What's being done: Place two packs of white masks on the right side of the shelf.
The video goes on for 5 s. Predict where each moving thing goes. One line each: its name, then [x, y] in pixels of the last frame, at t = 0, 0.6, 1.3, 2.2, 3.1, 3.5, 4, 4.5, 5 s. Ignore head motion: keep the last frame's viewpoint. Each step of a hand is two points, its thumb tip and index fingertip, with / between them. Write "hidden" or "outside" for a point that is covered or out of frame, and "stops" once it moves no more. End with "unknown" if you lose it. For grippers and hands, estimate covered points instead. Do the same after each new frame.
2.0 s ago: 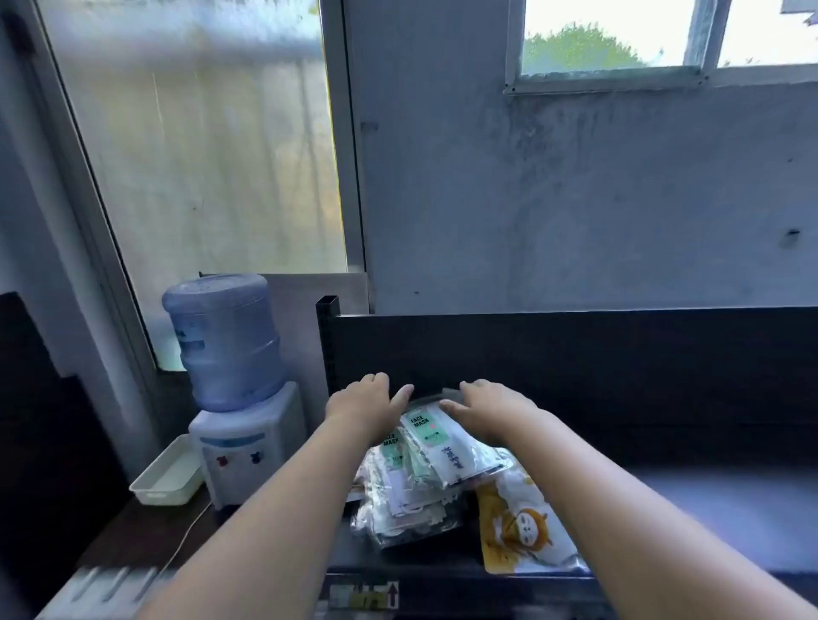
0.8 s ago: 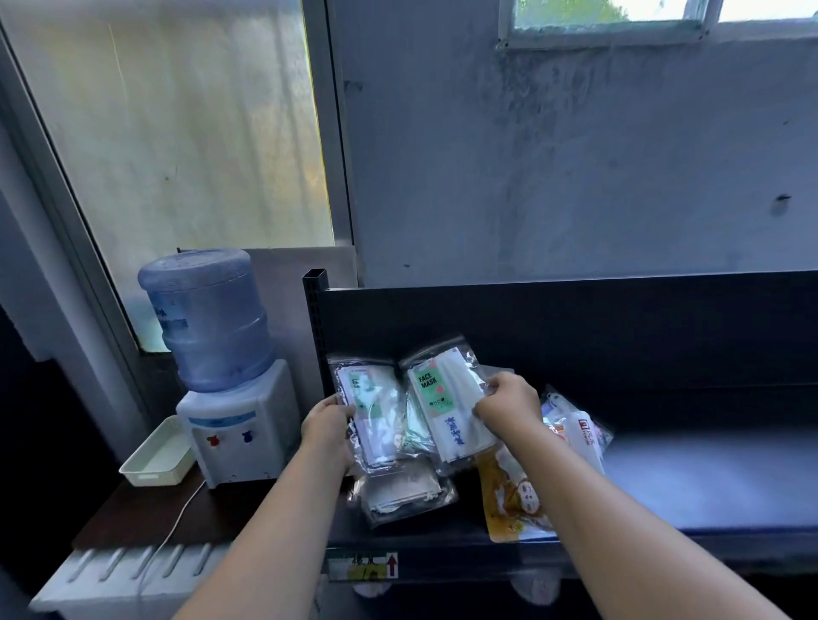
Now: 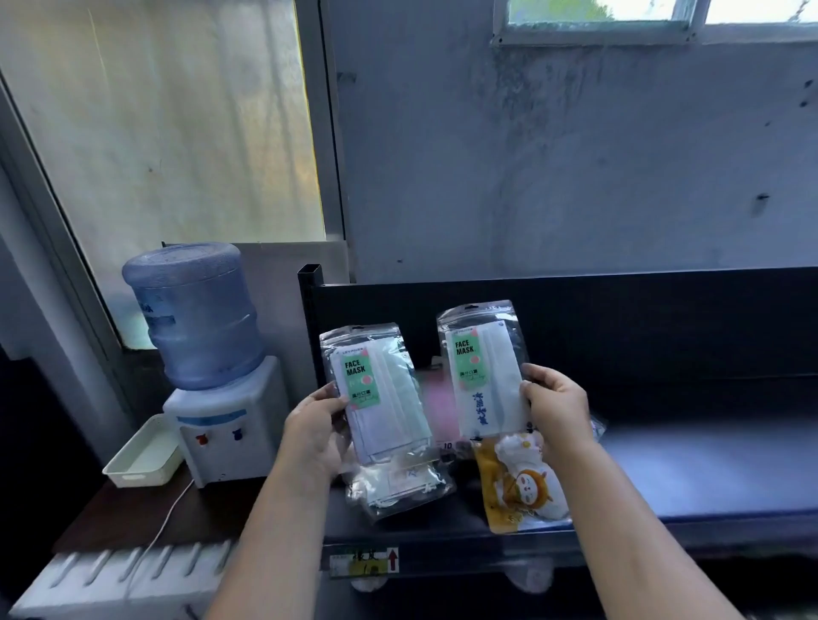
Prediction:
white mask pack with blue characters: [483, 371] [652, 401] outside outside hidden hidden hidden hidden hidden
white mask pack with green label: [377, 394] [543, 380] [717, 399] outside outside outside outside outside outside
left hand: [347, 407]/[346, 392] [521, 390]/[516, 372] [709, 403]/[708, 385] outside outside outside outside outside outside
right hand: [525, 386]/[521, 369] [698, 420]/[687, 400] outside outside outside outside outside outside outside

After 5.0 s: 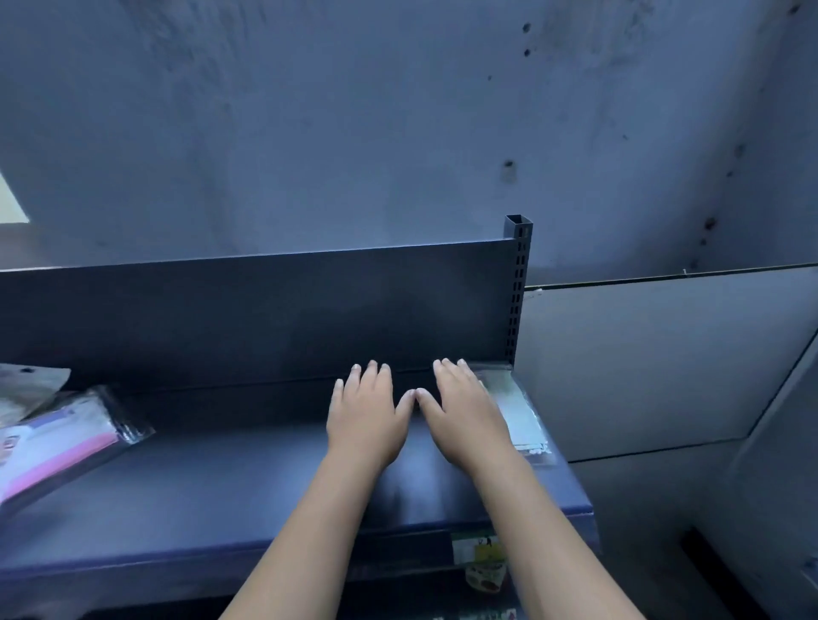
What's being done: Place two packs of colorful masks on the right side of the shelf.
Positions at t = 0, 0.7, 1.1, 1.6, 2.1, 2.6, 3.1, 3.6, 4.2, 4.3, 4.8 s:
green and pink mask pack: outside outside outside outside outside outside outside outside outside outside [48, 395]
left hand: [410, 386]/[381, 361] [219, 389]/[209, 368] [162, 366]/[162, 347] outside outside outside outside outside outside outside outside
right hand: [424, 386]/[440, 358] [244, 383]/[281, 362] [184, 377]/[218, 357] outside outside outside outside outside outside outside [8, 424]/[21, 404]

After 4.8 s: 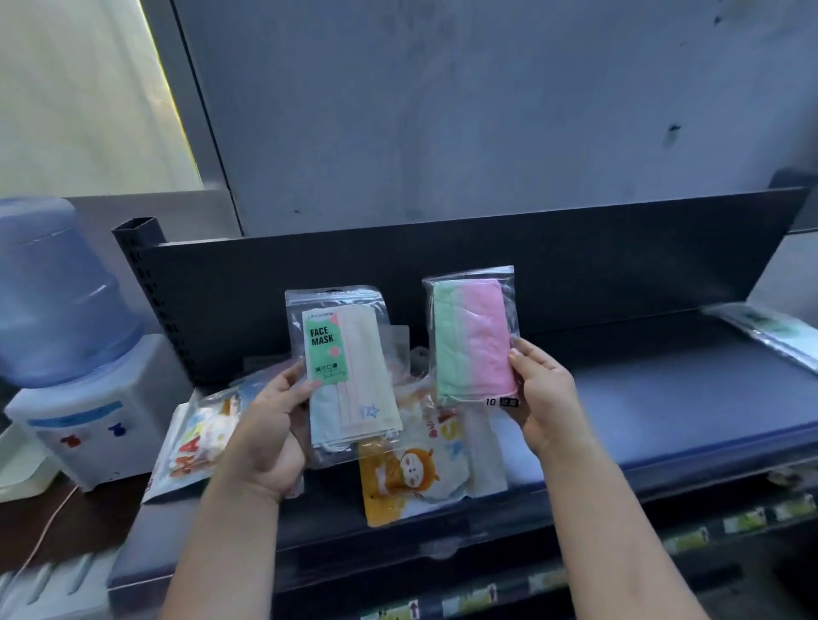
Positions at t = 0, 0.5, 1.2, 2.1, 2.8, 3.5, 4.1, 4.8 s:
green and pink mask pack: [473, 339] [636, 338] [703, 326] outside [817, 287] [728, 326] [714, 338] [726, 348]
pastel mask pack with blue star: [345, 373] [563, 338] [642, 346] [761, 339] [790, 354] [779, 338] stops
left hand: [315, 384]/[325, 366] [527, 349]/[532, 332] [619, 350]/[622, 337] [768, 347]/[765, 335] [773, 322]/[754, 318] [722, 333]/[709, 331] [719, 343]/[700, 344] [641, 337]/[600, 328]
right hand: [511, 358]/[502, 342] [678, 349]/[668, 337] [742, 336]/[738, 323] outside outside [759, 332]/[763, 335] [744, 344]/[738, 351] [674, 329]/[662, 309]

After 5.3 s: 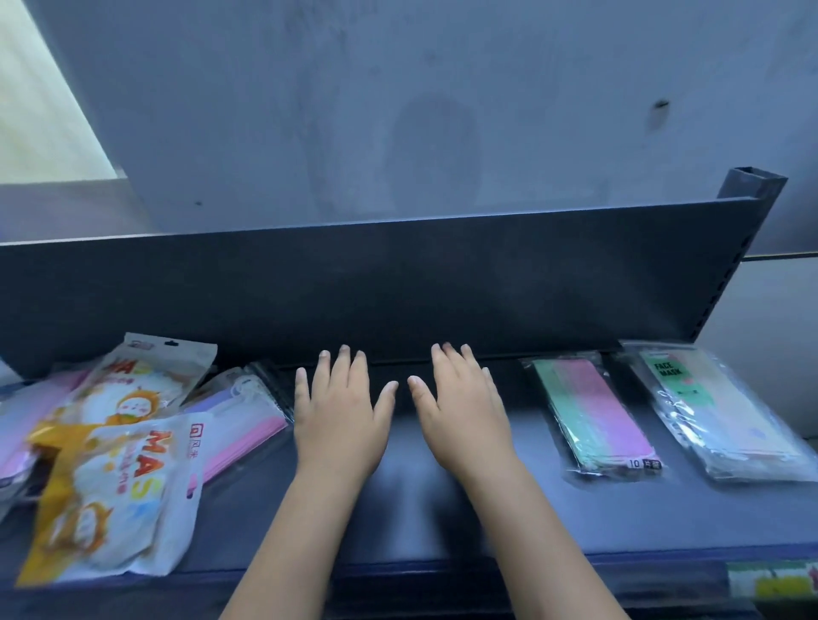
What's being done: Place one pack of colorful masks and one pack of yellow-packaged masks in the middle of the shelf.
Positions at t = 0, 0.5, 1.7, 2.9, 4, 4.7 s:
blue and pink mask pack: [28, 426] [28, 426] [28, 426] outside outside [180, 441]
small yellow and white mask pack: hidden outside outside [9, 436] [104, 363] [350, 409]
left hand: [389, 380]/[355, 350] [292, 359]/[265, 324] outside outside outside [149, 444]/[175, 424]
right hand: [417, 375]/[439, 344] [322, 352]/[351, 320] outside/[22, 417] outside [76, 383]/[79, 367] [354, 440]/[351, 413]

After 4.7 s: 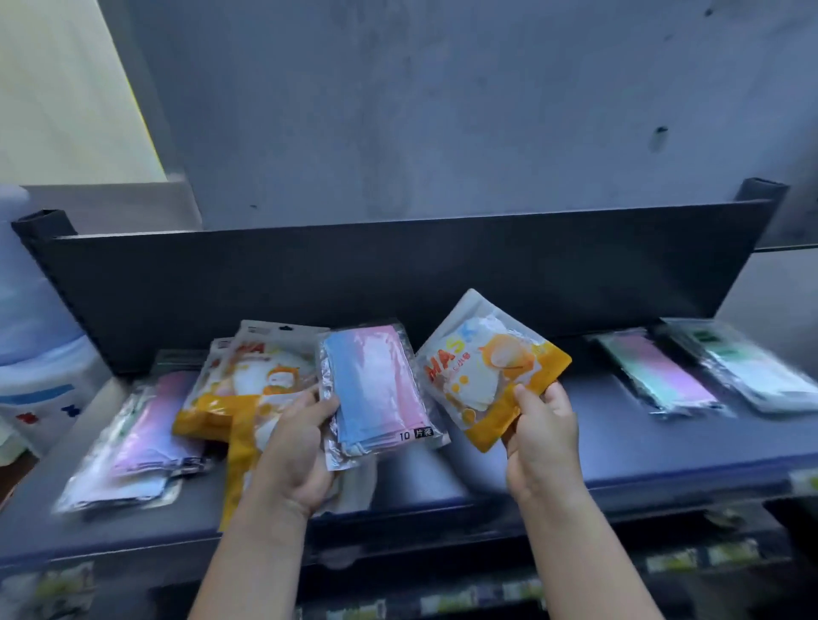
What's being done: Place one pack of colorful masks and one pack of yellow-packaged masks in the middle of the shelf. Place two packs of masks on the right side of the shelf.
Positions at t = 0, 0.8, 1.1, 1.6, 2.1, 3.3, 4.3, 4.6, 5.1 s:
blue and pink mask pack: [376, 392] [588, 378] [670, 368] [682, 373] [673, 378] stops
small yellow and white mask pack: [491, 368] [692, 344] [776, 331] [771, 339] [666, 343] [543, 379] [562, 369] stops
left hand: [340, 400]/[353, 384] [560, 394]/[560, 375] [639, 385]/[639, 365] [662, 377]/[631, 359] [650, 341]/[644, 352] [543, 364]/[524, 369] [452, 358]/[406, 336] [375, 354]/[336, 331] [93, 421]/[86, 415]
right hand: [517, 386]/[514, 364] [725, 359]/[728, 346] outside outside [735, 358]/[746, 339] [587, 402]/[587, 393] [467, 364]/[473, 337] [403, 365]/[415, 336] [120, 421]/[162, 379]

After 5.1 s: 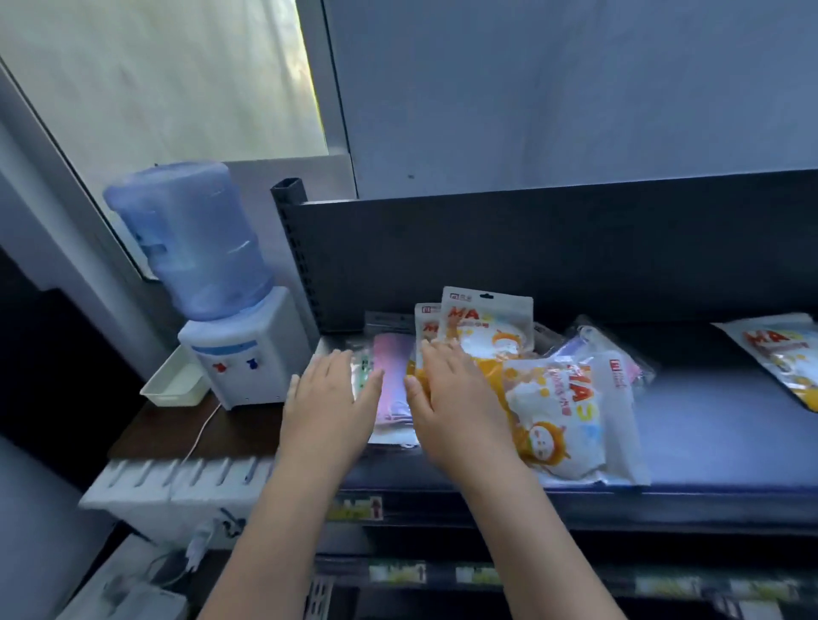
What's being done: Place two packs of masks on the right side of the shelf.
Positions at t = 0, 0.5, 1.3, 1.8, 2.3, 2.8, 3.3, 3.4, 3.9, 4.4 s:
pink and purple mask pack: [392, 373] [388, 374] [381, 396] [353, 408] [362, 381] [484, 335] [700, 343] [743, 354] outside outside
pale mask pack with green label: [363, 377] [350, 387] [311, 414] [300, 397] [304, 387] [366, 340] [604, 332] [653, 345] outside outside
left hand: [375, 372]/[352, 366] [350, 419]/[338, 428] [268, 425]/[273, 404] [285, 416]/[290, 394] [285, 406]/[287, 391] [322, 367]/[324, 348] [577, 362]/[564, 335] [632, 376]/[614, 348] [817, 413]/[792, 382] outside
right hand: [411, 373]/[426, 337] [364, 427]/[381, 412] [356, 423]/[409, 393] [331, 419]/[386, 416] [372, 394]/[386, 377] [525, 350]/[516, 333] [799, 372]/[780, 345] outside outside outside

